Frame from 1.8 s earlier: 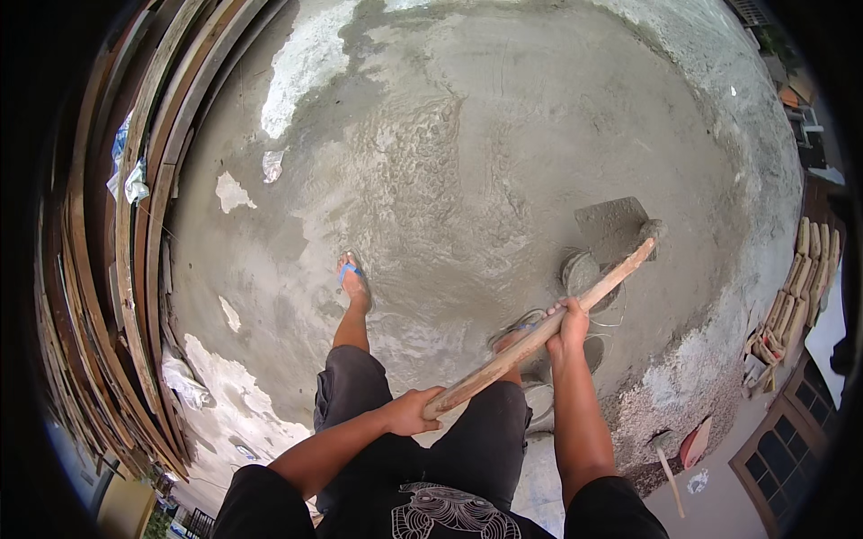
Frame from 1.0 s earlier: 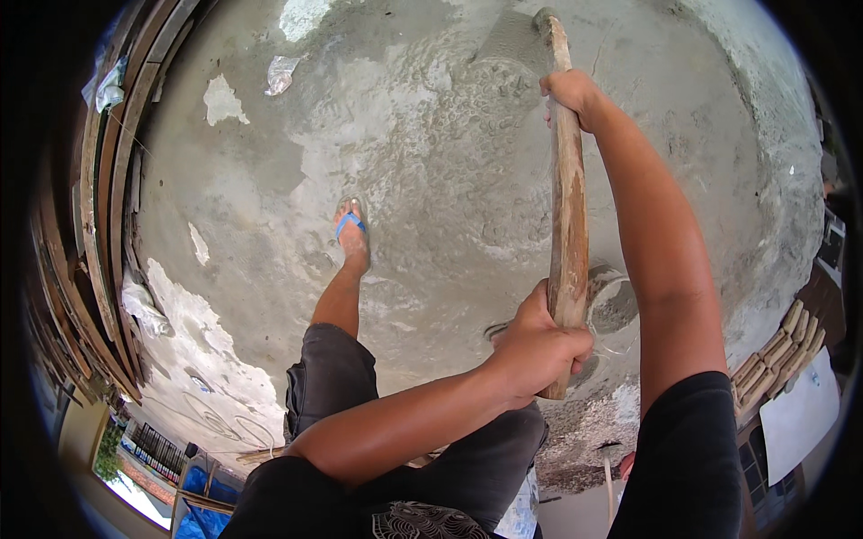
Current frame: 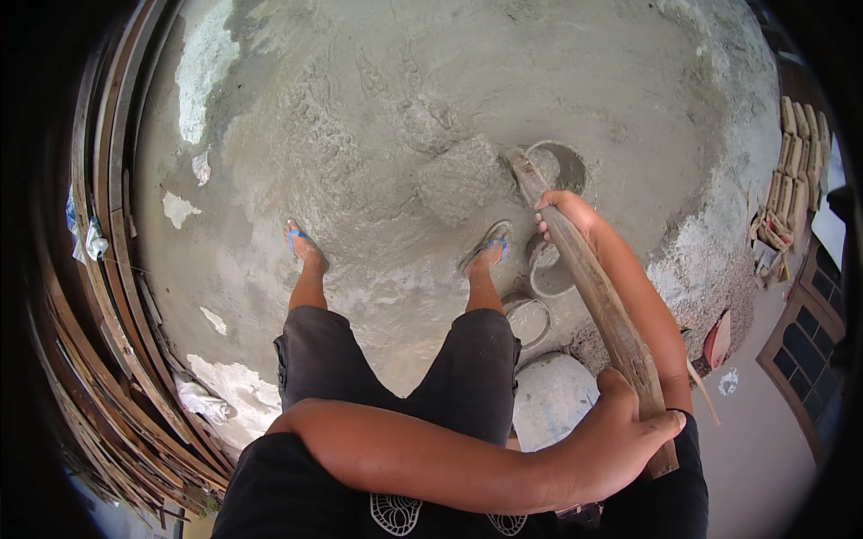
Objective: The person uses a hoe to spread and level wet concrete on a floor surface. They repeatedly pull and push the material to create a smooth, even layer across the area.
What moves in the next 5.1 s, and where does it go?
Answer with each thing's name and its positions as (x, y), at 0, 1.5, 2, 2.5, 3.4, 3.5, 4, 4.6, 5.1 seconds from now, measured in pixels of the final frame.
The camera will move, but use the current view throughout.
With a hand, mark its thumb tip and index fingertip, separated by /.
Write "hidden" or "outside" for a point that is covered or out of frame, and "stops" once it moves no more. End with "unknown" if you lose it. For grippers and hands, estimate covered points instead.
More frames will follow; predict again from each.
wooden-handled hoe: (577, 256) (276, 107) (292, 139) (387, 221) (487, 250) (476, 230) (492, 199) (435, 221) (557, 303)
left hand: (686, 405)/(644, 401) (287, 215)/(288, 181) (284, 205)/(318, 203) (379, 262)/(407, 261) (353, 339)/(358, 311) (336, 286)/(341, 268) (396, 341)/(402, 306) (430, 300)/(431, 238) (631, 488)/(631, 413)
right hand: (538, 204)/(536, 206) (275, 66)/(283, 64) (285, 115)/(294, 84) (370, 191)/(375, 177) (507, 220)/(515, 225) (470, 217)/(487, 217) (492, 174)/(505, 169) (433, 172)/(434, 174) (539, 231)/(532, 237)

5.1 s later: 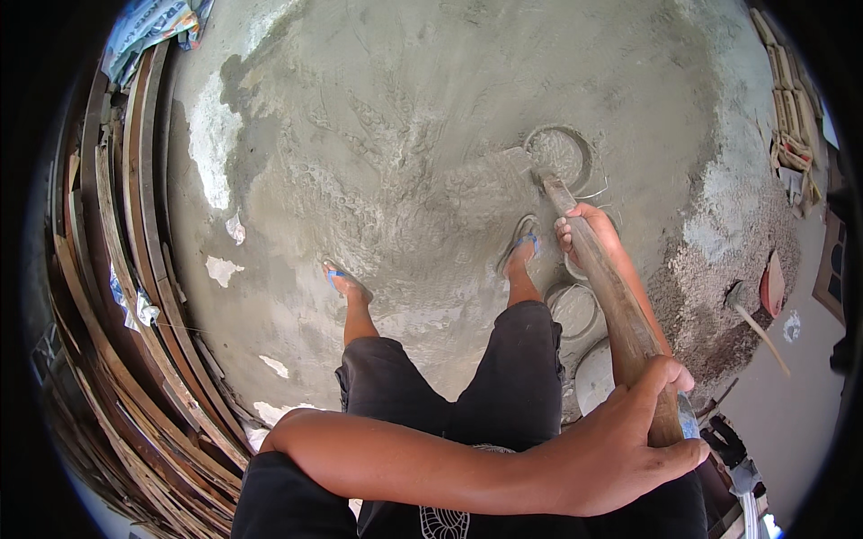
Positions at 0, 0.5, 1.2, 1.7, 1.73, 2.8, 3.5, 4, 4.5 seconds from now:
wooden-handled hoe: (597, 269) (515, 224) (422, 202) (419, 183) (418, 182) (410, 223) (400, 118) (452, 230) (351, 132)
cement-coated bucket with wire handle: (558, 158) (558, 158) (558, 158) (557, 157) (557, 157) (577, 116) stops
left hand: (705, 434)/(690, 354) (398, 305)/(402, 282) (384, 358)/(372, 352) (398, 316)/(383, 302) (397, 315)/(382, 301) (376, 375)/(359, 362) (405, 211)/(396, 200) (445, 360)/(436, 350) (376, 223)/(367, 219)
right hand: (569, 211)/(564, 218) (508, 212)/(520, 209) (532, 195)/(540, 194) (579, 155)/(577, 164) (584, 149)/(580, 157) (388, 224)/(388, 236) (396, 103)/(405, 104) (436, 259)/(443, 258) (343, 126)/(351, 125)

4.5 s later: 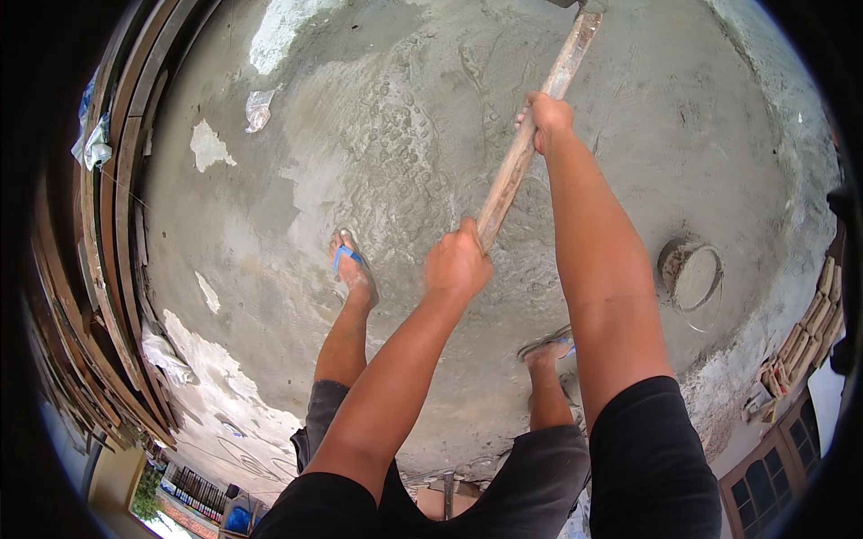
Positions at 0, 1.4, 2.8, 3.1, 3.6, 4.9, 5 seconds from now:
wooden-handled hoe: (535, 124) (447, 228) (531, 315) (617, 298) (518, 345) (607, 448) (591, 425)
left hand: (477, 259)/(469, 245) (506, 387)/(488, 378) (485, 474)/(473, 454) (563, 442)/(577, 397) (493, 519)/(512, 421) (532, 475)/(560, 453) (489, 400)/(511, 383)
right hand: (525, 104)/(527, 109) (437, 245)/(453, 233) (502, 344)/(518, 319) (629, 221)/(645, 207) (516, 258)/(514, 254) (613, 425)/(610, 422) (590, 409)/(588, 405)

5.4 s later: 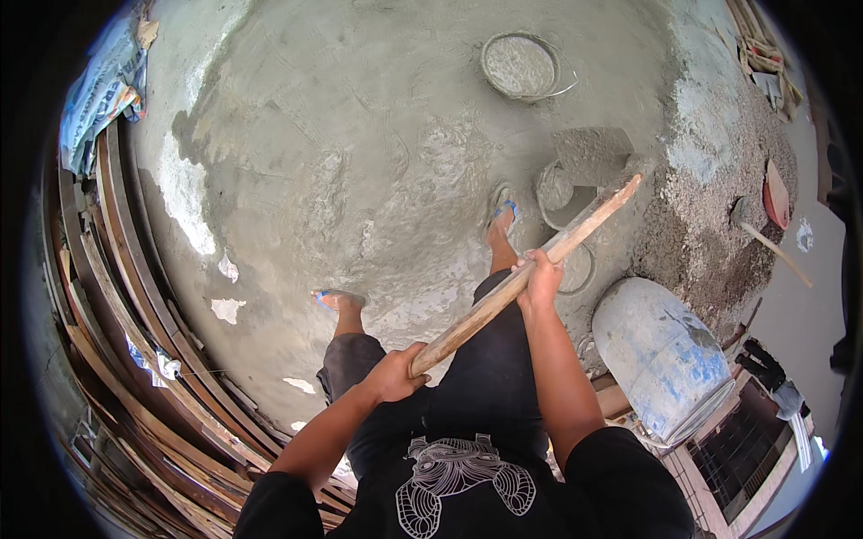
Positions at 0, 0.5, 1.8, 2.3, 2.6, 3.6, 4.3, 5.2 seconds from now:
wooden-handled hoe: (542, 265) (485, 232) (507, 313) (566, 292) (541, 265) (455, 295) (412, 323) (505, 381)
left hand: (425, 380)/(427, 349) (449, 329)/(463, 310) (583, 412)/(561, 401) (461, 385)/(468, 347) (416, 315)/(419, 294) (383, 365)/(383, 350) (372, 393)/(361, 373) (535, 526)/(541, 506)
right hand: (529, 252)/(542, 245) (492, 203)/(500, 203) (471, 248)/(466, 250) (581, 253)/(580, 251) (537, 250)/(558, 251) (466, 275)/(471, 276) (438, 286)/(441, 287) (489, 303)/(487, 305)

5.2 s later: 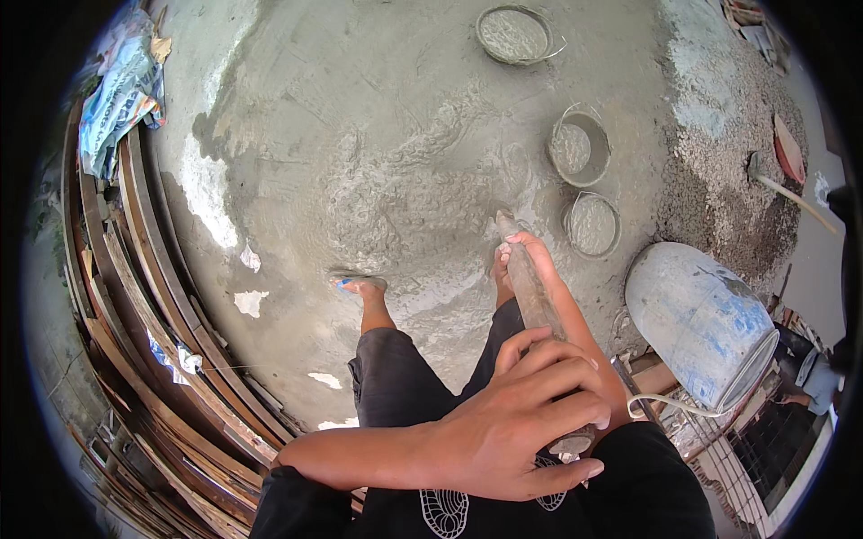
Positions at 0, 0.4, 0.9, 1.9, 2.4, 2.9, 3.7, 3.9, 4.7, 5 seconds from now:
wooden-handled hoe: (530, 294) (596, 251) (571, 218) (354, 247) (352, 242) (595, 227) (491, 239) (369, 224) (289, 235) (335, 248)
left hand: (588, 464)/(594, 423) (490, 382)/(520, 300) (452, 309)/(460, 287) (294, 294)/(317, 270) (334, 265)/(351, 248) (619, 399)/(593, 297) (438, 376)/(438, 354) (389, 373)/(386, 356) (326, 282)/(332, 276) (321, 292)/(338, 279)
right hand: (508, 238)/(507, 242) (613, 200)/(610, 202) (556, 205)/(567, 201) (385, 207)/(388, 209) (363, 218)/(362, 223) (584, 167)/(583, 174) (491, 229)/(501, 222) (367, 227)/(376, 216) (284, 225)/(291, 217) (327, 233)/(337, 225)

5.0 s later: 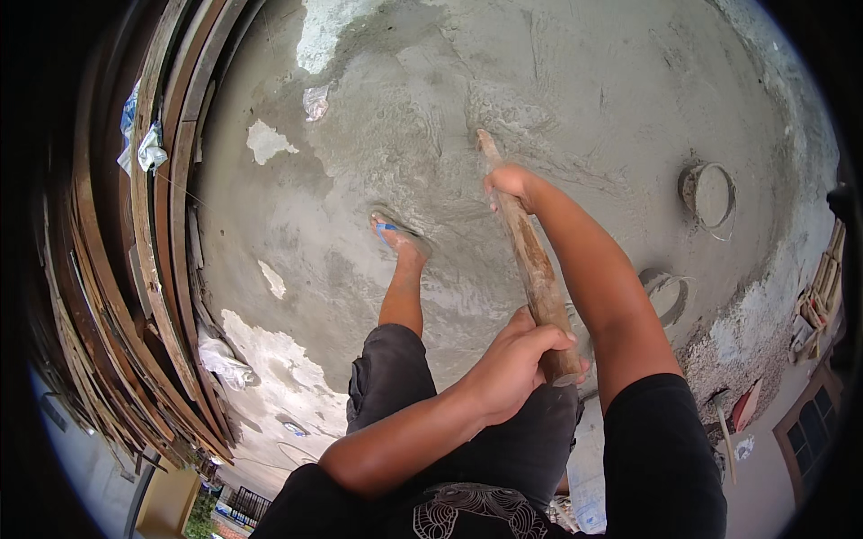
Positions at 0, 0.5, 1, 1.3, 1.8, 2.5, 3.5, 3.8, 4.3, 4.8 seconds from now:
wooden-handled hoe: (523, 240) (683, 412) (651, 345) (674, 393) (669, 473) (601, 342) (657, 4) (641, 65) (287, 53) outside
left hand: (563, 334)/(569, 322) (706, 514)/(689, 508) (561, 356)/(558, 336) (572, 384)/(586, 361) (133, 263)/(134, 264) (136, 266)/(142, 252) outside unknown
right hand: (484, 189)/(488, 186) (663, 357)/(656, 354) (647, 335)/(643, 336) (680, 381)/(679, 381) (647, 482)/(647, 479) (586, 347)/(583, 339) (637, 5)/(642, 28) (597, 49)/(602, 78) (305, 27)/(297, 43) outside

